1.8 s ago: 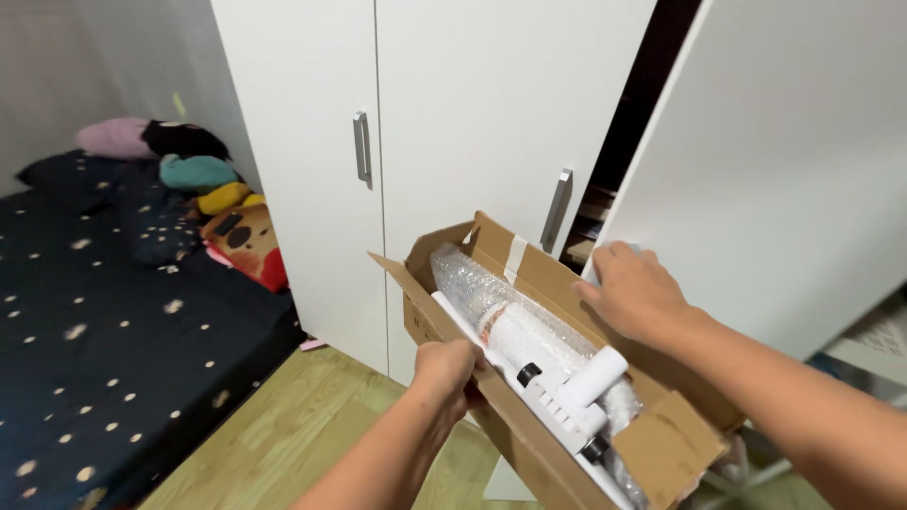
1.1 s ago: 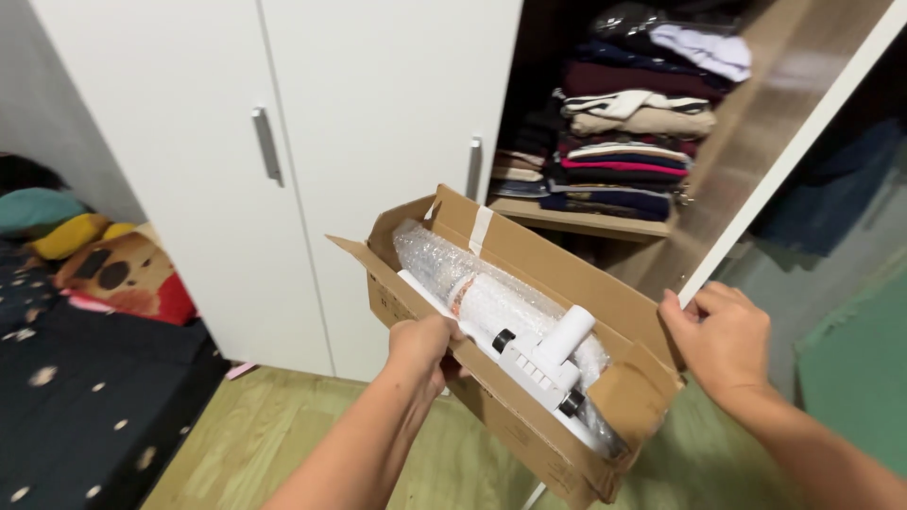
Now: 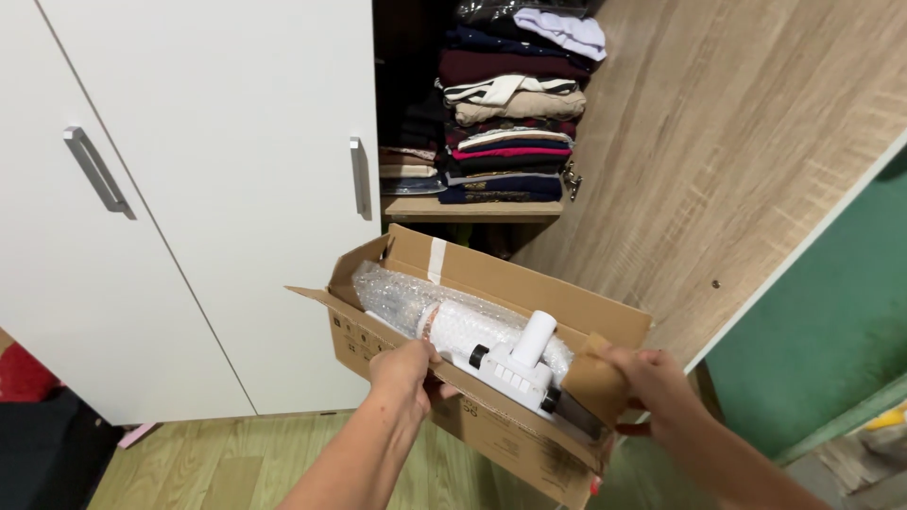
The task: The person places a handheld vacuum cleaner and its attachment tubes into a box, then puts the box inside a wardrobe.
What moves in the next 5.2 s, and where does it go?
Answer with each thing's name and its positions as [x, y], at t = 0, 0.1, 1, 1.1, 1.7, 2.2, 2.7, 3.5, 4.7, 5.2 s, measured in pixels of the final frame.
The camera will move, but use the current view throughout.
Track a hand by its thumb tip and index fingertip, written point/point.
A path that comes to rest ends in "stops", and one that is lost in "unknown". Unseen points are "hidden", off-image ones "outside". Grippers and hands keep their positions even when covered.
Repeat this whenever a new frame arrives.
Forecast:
cardboard box with handheld vacuum: [475, 361] [472, 363] [469, 379] [478, 386] [494, 430] [459, 491] outside outside [482, 498] [528, 494]
left hand: [432, 353]/[433, 348] [431, 355]/[432, 353] [429, 380]/[436, 375] [427, 383]/[437, 382] [423, 395]/[432, 405] [406, 428]/[426, 416] [443, 476]/[456, 486] outside outside [548, 482]/[545, 498]
right hand: [613, 350]/[620, 367] [597, 365]/[605, 370] [573, 367]/[588, 349] [581, 357]/[592, 333] [606, 379]/[590, 351] [615, 452]/[610, 422] outside outside [617, 472]/[619, 443] outside/[681, 490]

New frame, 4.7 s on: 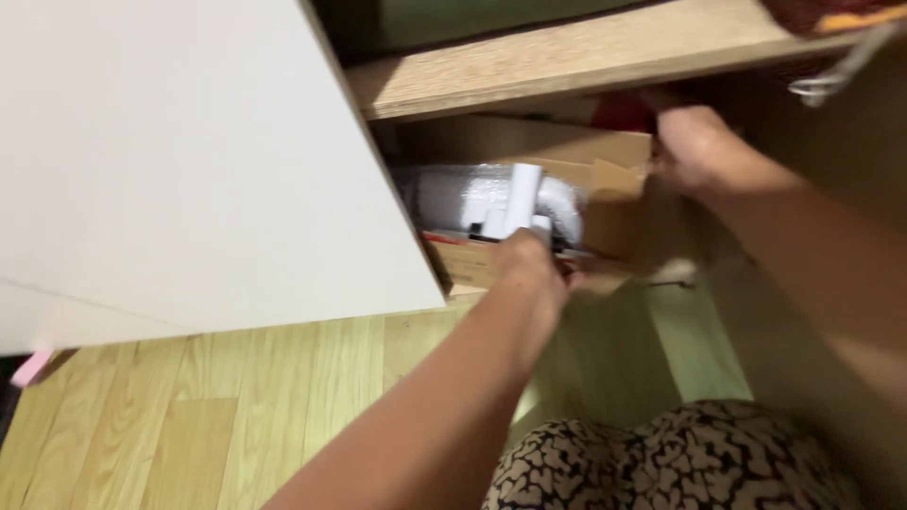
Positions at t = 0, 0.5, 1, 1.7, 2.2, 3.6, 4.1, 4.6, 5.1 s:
cardboard box with handheld vacuum: [524, 213] [568, 187] [597, 194] [494, 171] [413, 173] [413, 173] [465, 106] [430, 197] [451, 203]
brown and yellow cloth: [843, 11] hidden hidden [628, 131] [624, 177] outside outside outside outside
left hand: [532, 233]/[547, 228] [587, 160]/[584, 188] [613, 165]/[610, 211] [538, 158]/[520, 189] [604, 181]/[529, 80] outside [507, 128]/[500, 120] [360, 159]/[405, 176] [394, 170]/[434, 195]
right hand: [649, 147]/[646, 121] [710, 161]/[716, 136] [682, 144]/[691, 130] [682, 167]/[690, 171] outside/[693, 31] outside outside [553, 234]/[557, 199] [565, 311]/[570, 239]

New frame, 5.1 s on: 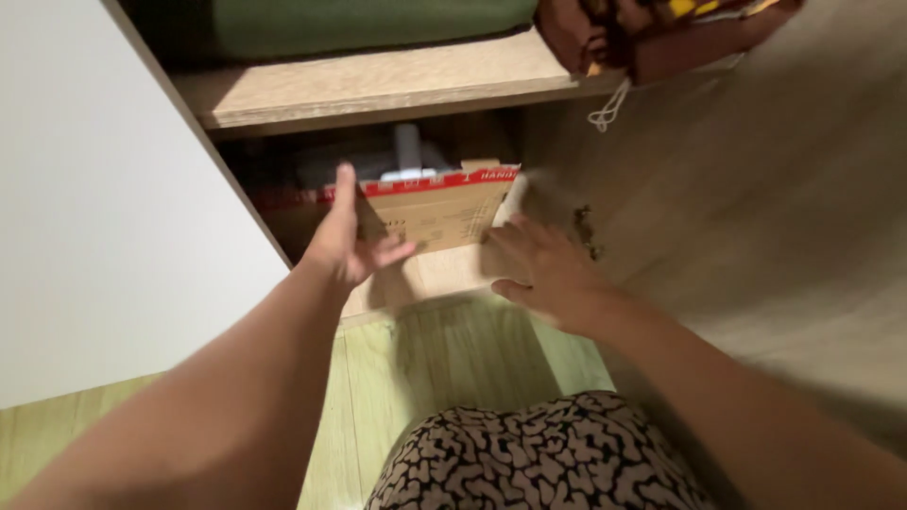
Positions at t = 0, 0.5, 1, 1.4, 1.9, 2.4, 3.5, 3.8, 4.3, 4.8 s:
cardboard box with handheld vacuum: [397, 201] [344, 199] [344, 199] [344, 199] [344, 199] hidden hidden hidden hidden hidden
white wardrobe door with wood-grain inner face: [765, 213] [765, 213] [765, 213] [765, 213] [765, 213] [765, 213] [765, 213] outside outside outside
left hand: [345, 168]/[379, 195] [433, 243]/[383, 236] [437, 265]/[404, 235] [441, 220]/[376, 169] [476, 140]/[396, 75] outside unknown
right hand: [500, 288]/[502, 230] [490, 251]/[501, 194] [484, 256]/[498, 203] [492, 224]/[515, 166] [512, 197]/[533, 127] outside unknown

